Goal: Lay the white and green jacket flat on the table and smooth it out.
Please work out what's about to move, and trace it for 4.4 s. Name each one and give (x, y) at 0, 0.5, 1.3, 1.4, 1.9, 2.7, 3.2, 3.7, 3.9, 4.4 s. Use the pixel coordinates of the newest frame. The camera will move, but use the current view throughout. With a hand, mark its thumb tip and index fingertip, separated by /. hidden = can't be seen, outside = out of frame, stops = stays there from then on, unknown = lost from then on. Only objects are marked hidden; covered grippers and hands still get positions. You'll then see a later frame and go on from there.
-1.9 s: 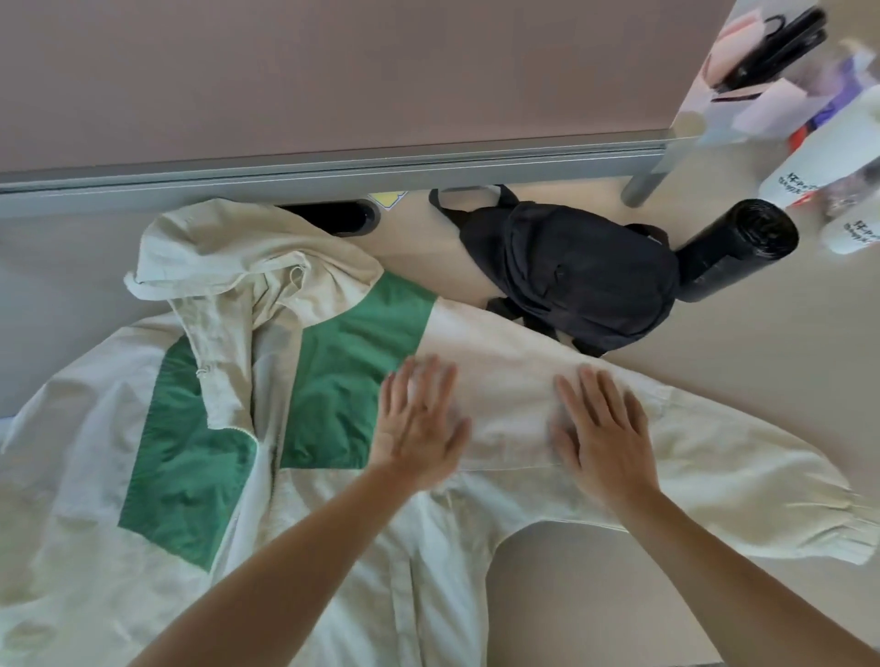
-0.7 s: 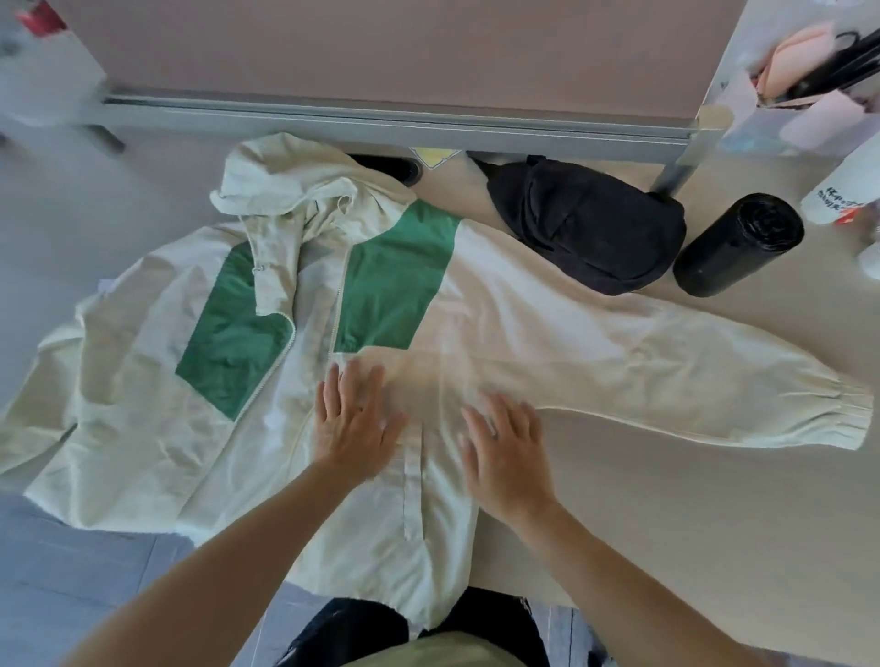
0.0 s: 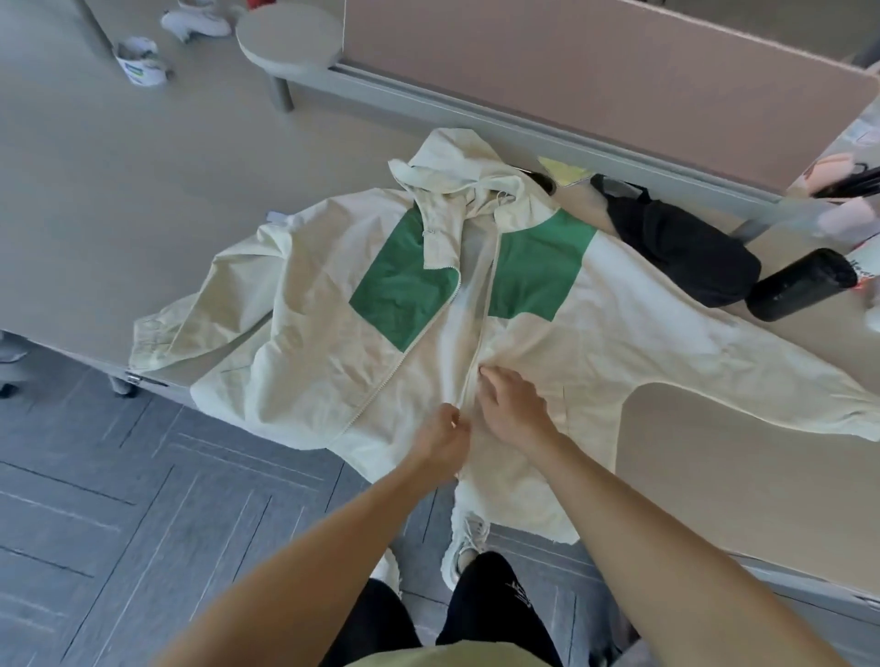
white and green hooded jacket: (467, 341) (464, 340) (502, 343) (503, 343) (489, 340) (489, 334) (497, 343) (496, 349) (498, 362) (488, 335)
left hand: (466, 419)/(463, 426) (439, 459)/(444, 462) (484, 485)/(467, 498) (453, 444)/(440, 454) (406, 430)/(391, 416) (400, 437)/(388, 436) (478, 451)/(463, 466) (437, 387)/(423, 380) (431, 393)/(413, 357) (278, 368)/(231, 346)
right hand: (482, 379)/(478, 367) (464, 406)/(474, 371) (514, 394)/(524, 386) (515, 386)/(527, 378) (451, 358)/(458, 373) (452, 268)/(461, 263) (431, 200)/(433, 211) (476, 221)/(477, 222) (485, 243)/(500, 225) (385, 323)/(387, 290)

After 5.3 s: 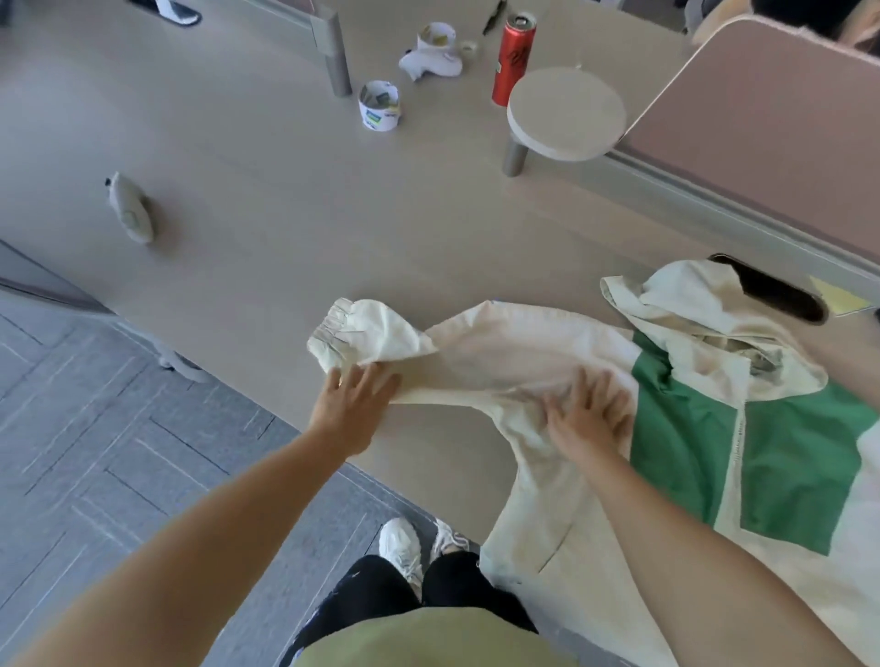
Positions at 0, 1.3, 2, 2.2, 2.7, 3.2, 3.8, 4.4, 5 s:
white and green hooded jacket: (715, 523) (627, 418) (627, 418) (648, 416) (648, 427) (643, 432) (661, 448) (646, 446) (624, 448)
left hand: (350, 434)/(378, 386) (397, 296)/(403, 271) (552, 352)/(549, 310) (572, 446)/(571, 408) (560, 490)/(537, 488) (541, 519)/(516, 501) (558, 561)/(557, 543) (429, 419)/(419, 402) (386, 460)/(384, 472)
right hand: (547, 392)/(579, 369) (528, 308)/(546, 294) (603, 386)/(621, 365) (628, 461)/(638, 464) (621, 484)/(623, 504) (624, 487)/(619, 502) (623, 489)/(624, 510) (566, 475)/(587, 450) (506, 449)/(529, 421)

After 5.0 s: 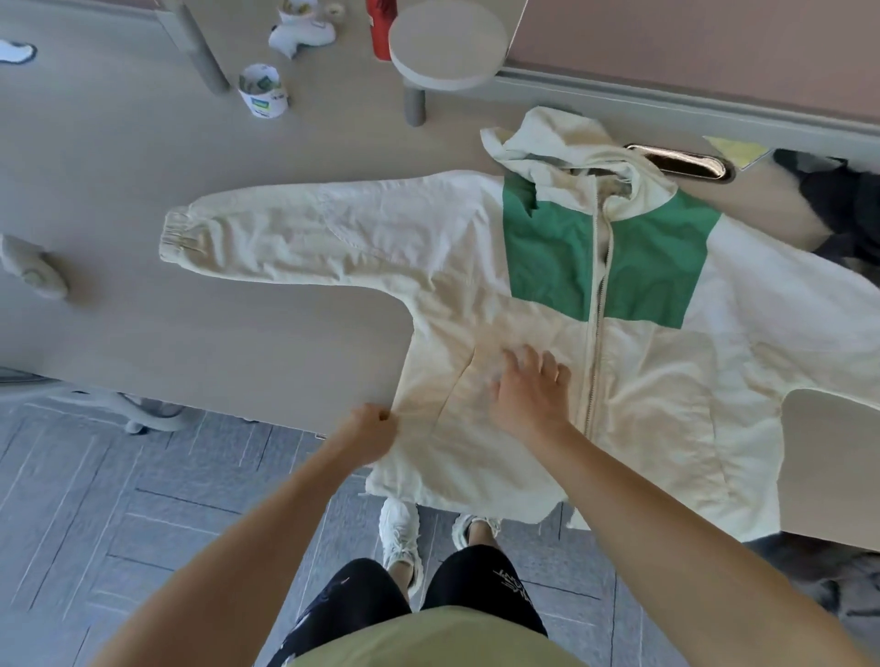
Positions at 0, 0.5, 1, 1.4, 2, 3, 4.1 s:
left hand: (384, 426)/(386, 437) (418, 302)/(415, 306) (431, 395)/(425, 388) (428, 418)/(419, 408) (405, 491)/(413, 475) (524, 299)/(514, 295) (577, 274)/(570, 247)
right hand: (492, 377)/(506, 346) (460, 392)/(449, 358) (525, 369)/(538, 333) (565, 380)/(562, 392) (578, 407)/(593, 401) (611, 283)/(613, 278) (632, 250)/(634, 237)

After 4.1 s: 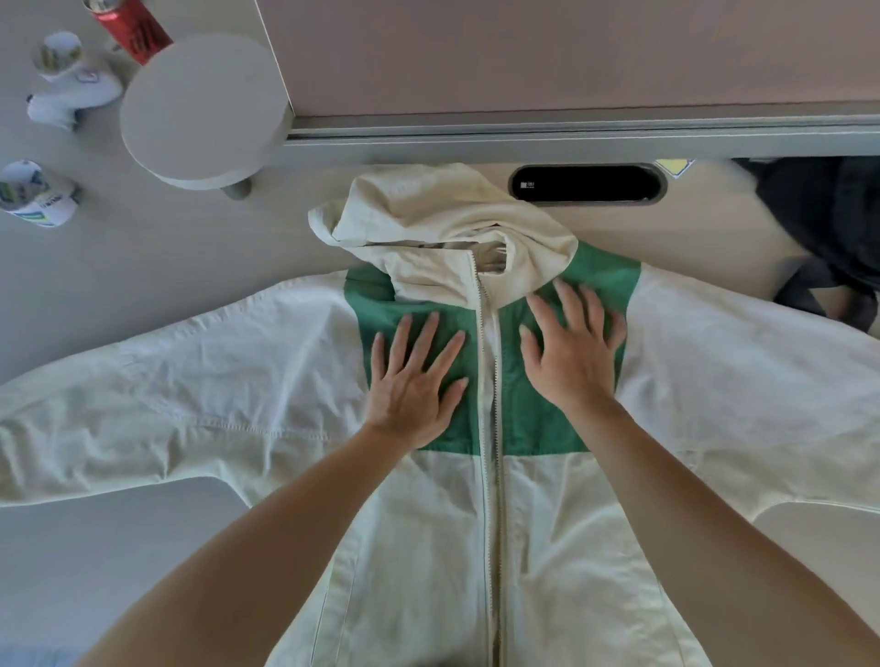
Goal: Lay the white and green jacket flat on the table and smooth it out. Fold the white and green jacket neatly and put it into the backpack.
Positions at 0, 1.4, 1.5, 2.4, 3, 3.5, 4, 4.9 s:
white and green hooded jacket: (490, 465) (405, 595) (405, 594) (398, 582) (408, 584) (412, 575) (426, 558) (428, 527)
left hand: (463, 378)/(455, 334) (348, 304)/(309, 269) (360, 284)/(332, 249) (346, 292)/(352, 253) (379, 308)/(372, 295) (360, 224)/(369, 245) (378, 253)/(380, 246) (366, 175)/(362, 180)
right hand: (531, 331)/(535, 306) (410, 373)/(436, 314) (405, 366)/(420, 307) (529, 277)/(509, 253) (543, 262)/(524, 273) (543, 280)/(518, 281) (522, 249)/(522, 257) (523, 215)/(521, 167)

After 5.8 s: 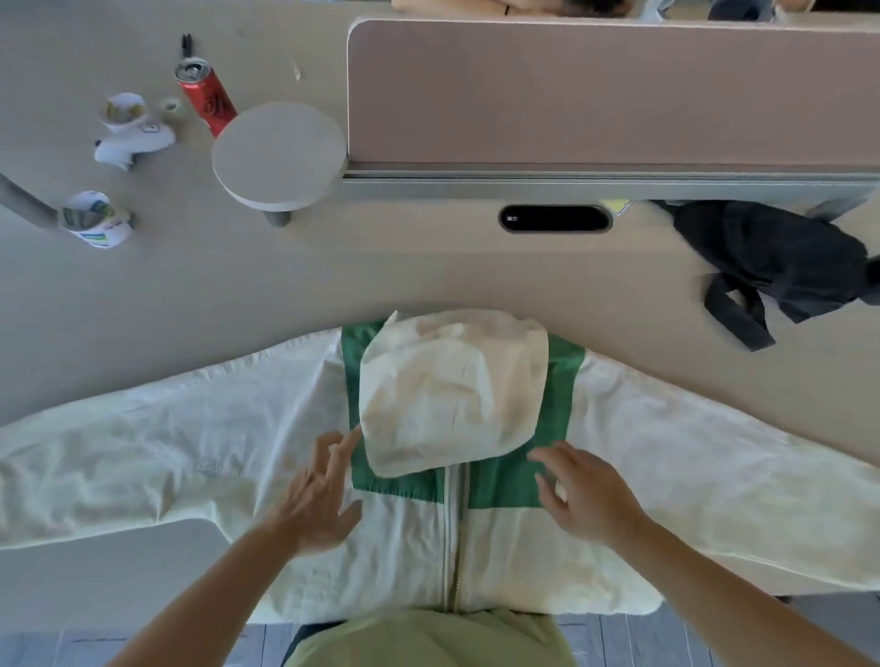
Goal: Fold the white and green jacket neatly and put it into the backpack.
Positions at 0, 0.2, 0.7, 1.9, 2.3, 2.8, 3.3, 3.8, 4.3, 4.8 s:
left hand: (361, 494)/(357, 425) (343, 391)/(348, 399) (401, 379)/(391, 419) (369, 440)/(380, 417) (395, 397)/(394, 404) (399, 430)/(413, 425) (373, 414)/(386, 404) (402, 456)/(403, 447) (338, 389)/(344, 401) (370, 421)/(361, 413)
right hand: (538, 469)/(528, 453) (542, 358)/(535, 388) (507, 389)/(507, 399) (558, 448)/(542, 421) (545, 393)/(539, 401) (561, 398)/(535, 397) (567, 402)/(550, 397) (555, 409)/(546, 418) (576, 397)/(564, 402) (571, 386)/(557, 394)

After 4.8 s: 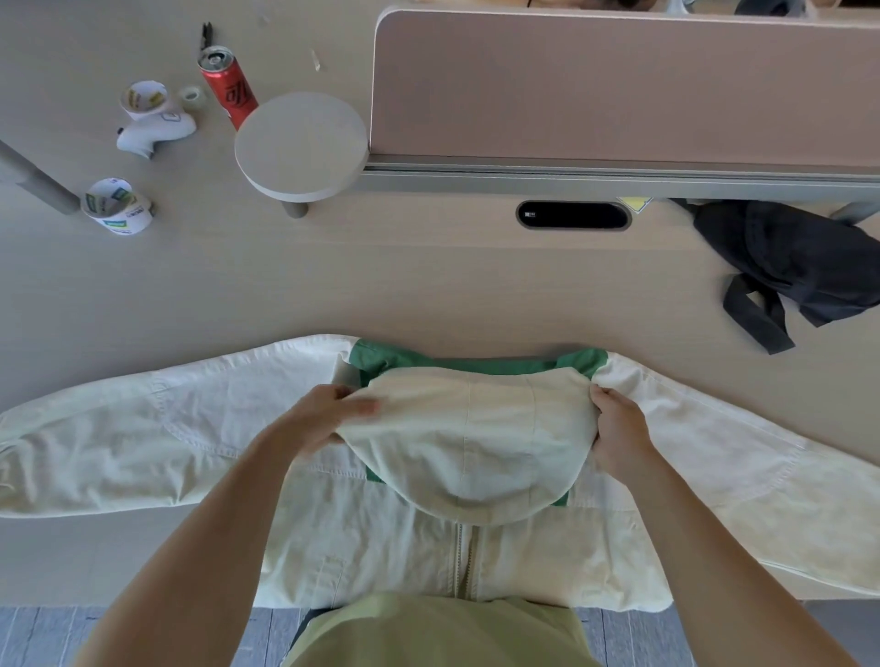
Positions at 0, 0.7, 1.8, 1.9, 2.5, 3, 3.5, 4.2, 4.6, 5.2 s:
white and green hooded jacket: (467, 492) (467, 493) (469, 496) (470, 495) (472, 500) (469, 508) (470, 510) (471, 507) (471, 497) (484, 415)
left hand: (386, 413)/(376, 405) (362, 397)/(359, 380) (391, 444)/(384, 439) (385, 436)/(379, 444) (381, 489)/(402, 443) (371, 440)/(367, 412) (361, 402)/(365, 406) (427, 386)/(391, 367) (426, 386)/(348, 368) (434, 281)/(389, 260)
right hand: (587, 384)/(573, 392) (578, 415)/(573, 410) (582, 436)/(581, 419) (586, 428)/(590, 421) (571, 476)/(572, 451) (577, 450)/(581, 438) (587, 442)/(582, 442) (530, 400)/(554, 380) (527, 404)/(583, 387) (529, 287)/(568, 283)

